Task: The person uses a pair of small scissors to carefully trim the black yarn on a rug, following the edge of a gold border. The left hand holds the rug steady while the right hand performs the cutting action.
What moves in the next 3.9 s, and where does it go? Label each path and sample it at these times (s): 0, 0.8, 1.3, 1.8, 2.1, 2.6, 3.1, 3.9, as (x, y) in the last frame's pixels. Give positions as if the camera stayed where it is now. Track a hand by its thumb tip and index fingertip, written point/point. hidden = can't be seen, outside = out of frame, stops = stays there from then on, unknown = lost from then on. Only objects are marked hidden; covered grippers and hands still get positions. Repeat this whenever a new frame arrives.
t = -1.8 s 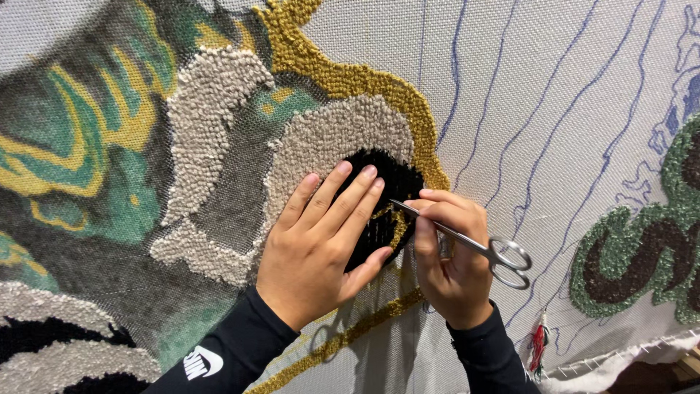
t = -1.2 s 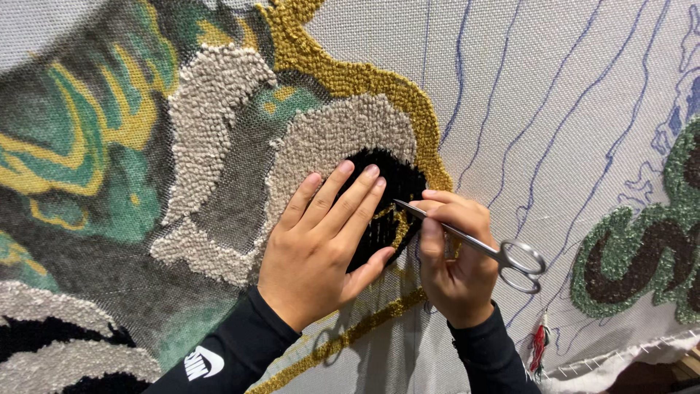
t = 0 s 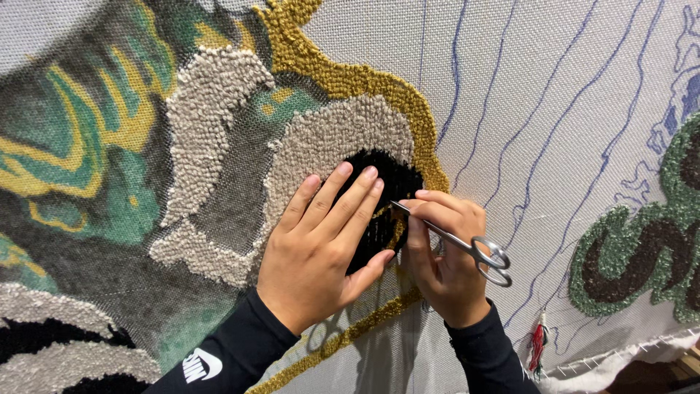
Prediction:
small silver scissors: (459, 242) (480, 247) (471, 243) (472, 243) (470, 242) (464, 240) (464, 240) (458, 239)
right hand: (414, 220)/(413, 212) (432, 221)/(434, 213) (421, 218)/(422, 210) (424, 219)/(424, 207) (423, 216)/(423, 210) (415, 218)/(415, 210) (416, 218)/(416, 212) (410, 219)/(408, 213)

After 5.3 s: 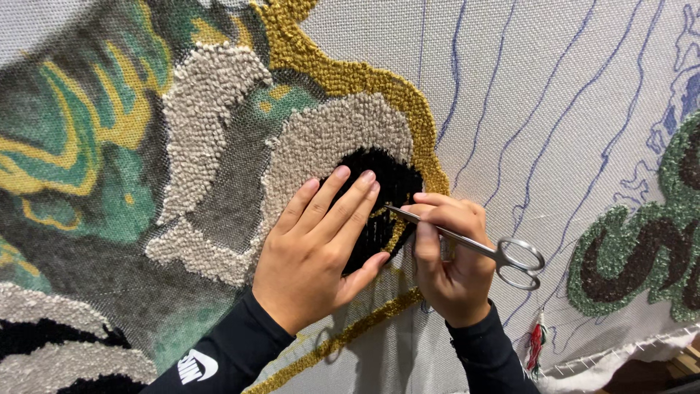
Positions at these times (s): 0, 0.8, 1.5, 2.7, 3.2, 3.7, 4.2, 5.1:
small silver scissors: (472, 243) (460, 239) (452, 241) (453, 241) (463, 243) (463, 244) (455, 241) (465, 241)
right hand: (422, 221)/(425, 215) (413, 219)/(411, 213) (405, 221)/(404, 211) (408, 220)/(408, 215) (417, 220)/(420, 216) (416, 220)/(416, 215) (409, 221)/(409, 216) (416, 217)/(416, 210)

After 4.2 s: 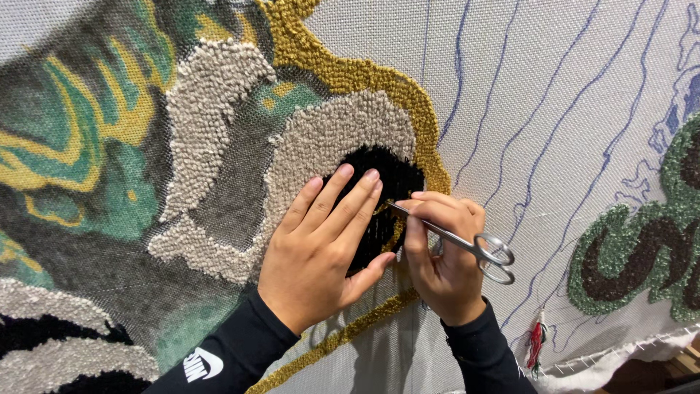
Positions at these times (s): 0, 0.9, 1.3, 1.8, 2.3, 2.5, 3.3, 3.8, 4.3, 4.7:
small silver scissors: (459, 239) (469, 238) (475, 241) (473, 241) (490, 240) (499, 232) (506, 218) (493, 221) (474, 240) (453, 239)
left hand: (387, 254)/(374, 184) (389, 255)/(374, 184) (389, 256)/(375, 183) (387, 256)/(374, 184) (382, 243)/(370, 180) (379, 229)/(356, 166) (381, 250)/(342, 182) (367, 241)/(325, 186) (379, 247)/(332, 184) (384, 249)/(347, 189)
right hand: (413, 218)/(413, 213) (421, 214)/(421, 208) (428, 216)/(426, 210) (426, 216)/(426, 211) (441, 222)/(438, 213) (455, 221)/(452, 210) (483, 218)/(472, 208) (456, 225)/(448, 205) (432, 232)/(427, 216) (411, 226)/(405, 211)

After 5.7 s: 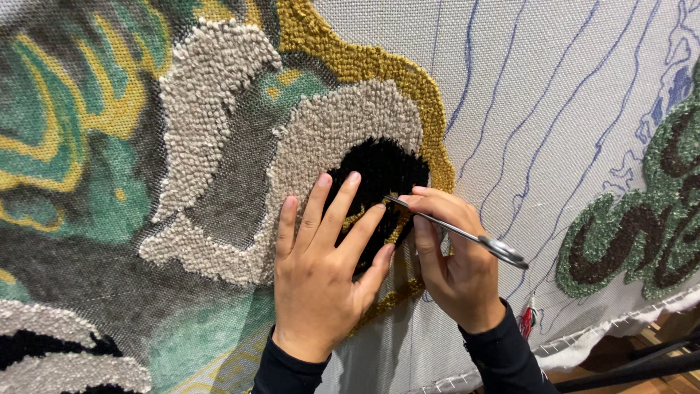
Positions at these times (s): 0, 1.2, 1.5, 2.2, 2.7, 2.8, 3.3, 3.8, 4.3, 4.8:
small silver scissors: (464, 233) (461, 224) (474, 224) (477, 222) (482, 213) (475, 214) (487, 221) (484, 223) (462, 223) (471, 222)
right hand: (418, 218)/(413, 203) (415, 213)/(411, 200) (428, 214)/(424, 202) (431, 211)/(428, 200) (433, 203)/(429, 191) (429, 207)/(424, 195) (437, 211)/(433, 197) (437, 213)/(428, 201) (416, 210)/(408, 201) (425, 212)/(419, 200)

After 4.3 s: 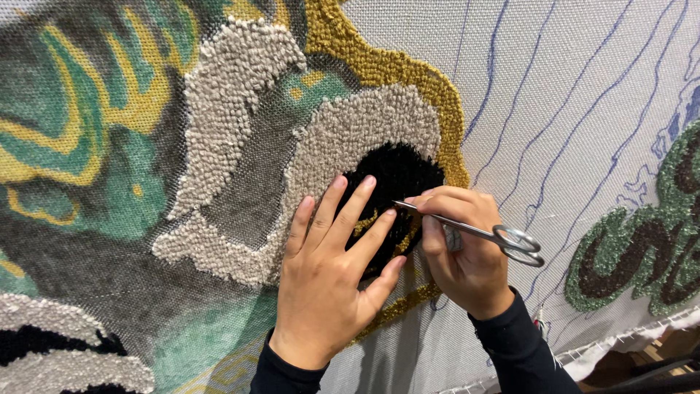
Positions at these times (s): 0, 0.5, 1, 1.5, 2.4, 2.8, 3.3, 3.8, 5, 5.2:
small silver scissors: (475, 230) (483, 229) (488, 233) (500, 236) (488, 232) (476, 227) (480, 228) (477, 232) (486, 237) (475, 234)
left hand: (400, 262)/(390, 215) (400, 261)/(390, 211) (399, 261)/(389, 212) (399, 263)/(391, 213) (400, 261)/(390, 213) (400, 263)/(392, 215) (401, 263)/(391, 214) (399, 262)/(389, 213) (397, 264)/(377, 195) (396, 264)/(377, 196)
right hand: (428, 216)/(421, 206) (437, 218)/(433, 206) (442, 219)/(438, 209) (450, 217)/(446, 207) (443, 219)/(438, 210) (427, 212)/(424, 204) (435, 216)/(428, 205) (433, 219)/(426, 208) (441, 223)/(434, 212) (430, 221)/(423, 210)

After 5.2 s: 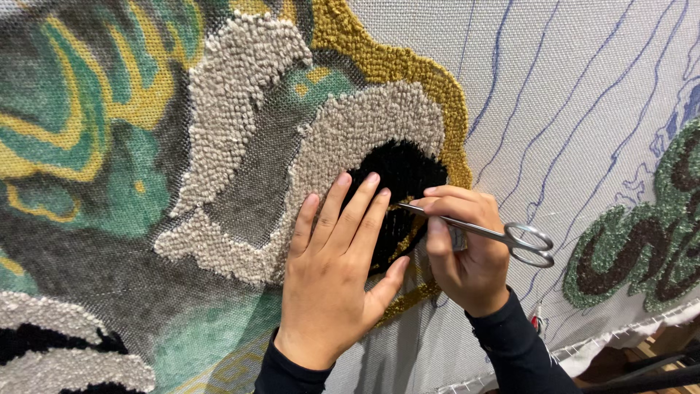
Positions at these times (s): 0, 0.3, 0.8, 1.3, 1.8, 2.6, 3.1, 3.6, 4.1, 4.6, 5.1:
small silver scissors: (482, 231) (514, 231) (498, 233) (494, 231) (522, 234) (529, 228) (531, 229) (516, 231) (513, 232) (509, 237) (486, 236)
left hand: (403, 261)/(384, 192) (403, 256)/(385, 195) (401, 246)/(386, 208) (395, 236)/(386, 211) (400, 216)/(391, 208) (414, 234)/(404, 227) (411, 226)/(400, 227) (409, 230)/(397, 217) (411, 231)/(398, 199) (410, 235)/(401, 184) (414, 237)/(402, 185)
right hand: (436, 217)/(430, 207) (466, 219)/(461, 206) (452, 221)/(444, 210) (448, 222)/(441, 210) (471, 224)/(467, 209) (481, 221)/(476, 206) (481, 224)/(474, 208) (467, 223)/(461, 207) (462, 221)/(456, 206) (459, 220)/(455, 205) (439, 218)/(436, 203)

